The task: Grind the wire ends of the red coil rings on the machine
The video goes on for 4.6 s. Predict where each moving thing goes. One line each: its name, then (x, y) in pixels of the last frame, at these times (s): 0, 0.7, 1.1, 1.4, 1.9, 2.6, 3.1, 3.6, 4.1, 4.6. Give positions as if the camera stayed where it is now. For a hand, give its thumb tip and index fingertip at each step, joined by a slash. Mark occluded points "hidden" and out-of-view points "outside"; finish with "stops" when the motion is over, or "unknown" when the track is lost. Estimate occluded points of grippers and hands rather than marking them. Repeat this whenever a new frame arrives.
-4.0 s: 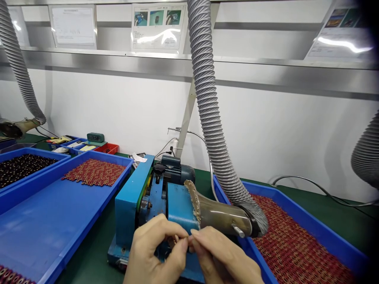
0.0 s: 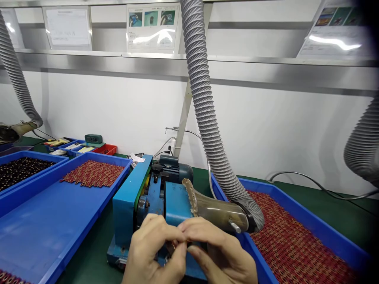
copper-wound coil ring: (176, 245) (177, 246) (174, 250) (177, 249) (179, 226) (179, 227) (170, 233) (177, 227) (171, 232) (165, 236)
left hand: (174, 233)/(185, 248) (176, 236)/(187, 249) (173, 237)/(185, 254) (178, 243)/(190, 258) (181, 223)/(182, 232) (158, 221)/(160, 221) (165, 212)/(165, 224) (172, 236)/(177, 235) (164, 219)/(164, 215) (150, 210)/(153, 223)
right hand: (189, 244)/(188, 245) (191, 241)/(184, 246) (204, 232)/(197, 257) (202, 241)/(198, 253) (179, 232)/(181, 228) (184, 222)/(178, 220) (175, 230)/(173, 223) (180, 220)/(175, 215) (174, 228)/(176, 228) (167, 229)/(172, 232)

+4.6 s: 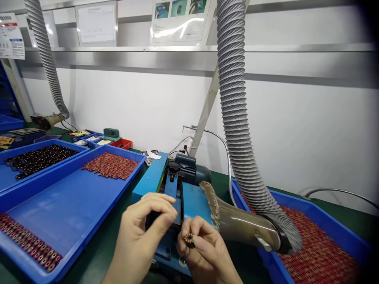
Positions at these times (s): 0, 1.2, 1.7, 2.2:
copper-wound coil ring: (189, 240) (198, 232) (192, 240) hidden
left hand: (173, 210)/(177, 224) (190, 222)/(196, 231) (199, 249)/(208, 244) (171, 215)/(179, 215)
right hand: (193, 234)/(196, 238) (201, 229)/(199, 223) (185, 238)/(194, 218) unknown

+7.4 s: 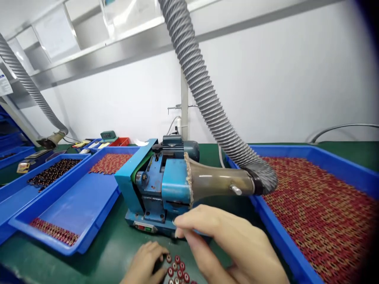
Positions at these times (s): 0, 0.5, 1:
right hand: (190, 231)/(177, 231) (201, 165)/(183, 163) unknown

